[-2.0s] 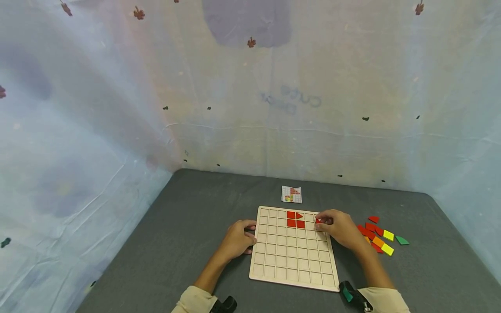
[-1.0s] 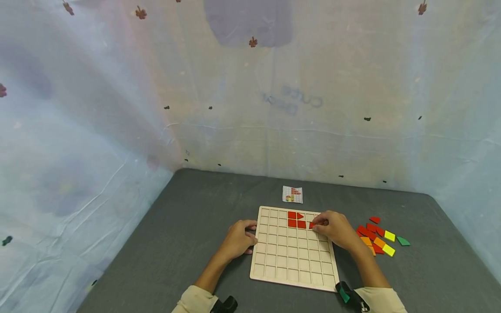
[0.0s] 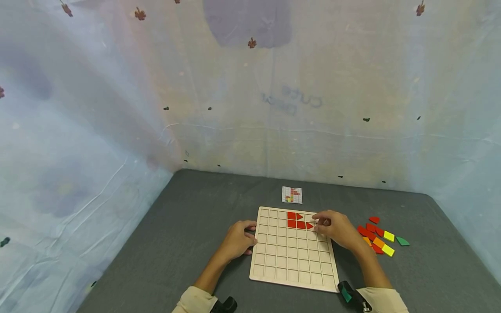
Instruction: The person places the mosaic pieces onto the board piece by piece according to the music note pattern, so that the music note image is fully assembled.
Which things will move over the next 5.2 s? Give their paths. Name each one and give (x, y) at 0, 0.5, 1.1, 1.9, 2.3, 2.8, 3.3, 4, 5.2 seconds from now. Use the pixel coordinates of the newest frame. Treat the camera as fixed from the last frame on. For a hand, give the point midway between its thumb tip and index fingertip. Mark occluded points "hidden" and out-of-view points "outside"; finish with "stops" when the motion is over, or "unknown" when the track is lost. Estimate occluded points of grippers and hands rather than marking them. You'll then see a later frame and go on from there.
red square tile: (362, 230) (362, 230) (362, 230) (362, 230) (360, 227) (360, 227) (350, 223) (329, 221) (302, 226)
right hand: (311, 226) (325, 222) (349, 222) (360, 227) (360, 229) (360, 230) (349, 225) (327, 225) (300, 229)

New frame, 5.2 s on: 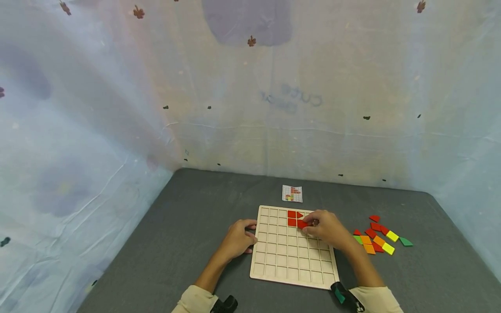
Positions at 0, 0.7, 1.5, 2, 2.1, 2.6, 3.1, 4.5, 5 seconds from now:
red square tile: (302, 224) (294, 229) stops
right hand: (300, 228) (291, 232) (291, 233) (306, 223) (310, 221) (334, 216) (353, 217) (376, 227) (371, 225)

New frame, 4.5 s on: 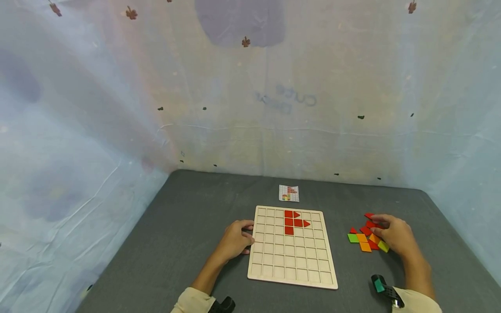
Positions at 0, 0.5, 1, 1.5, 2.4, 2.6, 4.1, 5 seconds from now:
red square tile: (370, 225) (368, 223) (351, 219) (336, 218) (309, 224) (305, 226) (299, 230) (299, 232)
right hand: (372, 225) (367, 224) (349, 221) (332, 220) (307, 226) (303, 228) (298, 231) (320, 221)

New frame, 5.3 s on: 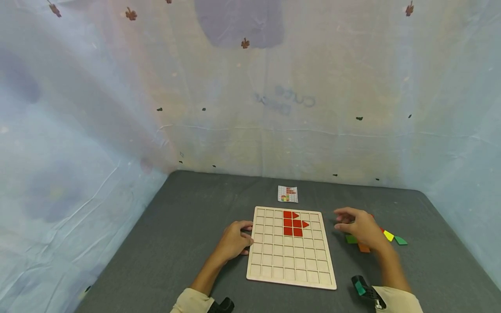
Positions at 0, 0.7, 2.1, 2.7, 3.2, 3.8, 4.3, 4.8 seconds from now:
red square tile: (363, 231) (363, 231) (363, 229) (354, 226) (336, 225) (318, 228) (311, 230) (307, 232)
right hand: (332, 221) (361, 227) (361, 232) (352, 229) (332, 228) (314, 232) (307, 233) (306, 234)

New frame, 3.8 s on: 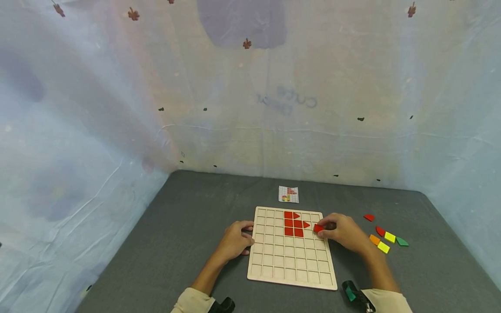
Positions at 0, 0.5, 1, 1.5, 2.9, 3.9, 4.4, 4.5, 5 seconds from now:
red square tile: (319, 229) (311, 231) (308, 232) stops
red triangle tile: (352, 232) (352, 232) (352, 232) (352, 232) (352, 232) (352, 230) (350, 230) (349, 230) (343, 227)
right hand: (315, 232) (308, 234) (307, 235) (308, 235) (345, 222) (348, 228) (347, 231) (346, 231) (339, 228)

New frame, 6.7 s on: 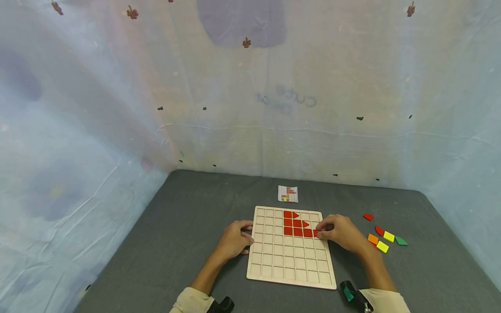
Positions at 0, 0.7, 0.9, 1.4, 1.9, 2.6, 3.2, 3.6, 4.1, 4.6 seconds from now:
orange square tile: (357, 238) (357, 238) (357, 238) (357, 238) (357, 238) (355, 232) (355, 231) (353, 228) (339, 227) (323, 228)
right hand: (314, 235) (313, 235) (315, 233) (333, 225) (351, 228) (353, 232) (353, 233) (351, 232) (337, 230) (320, 231)

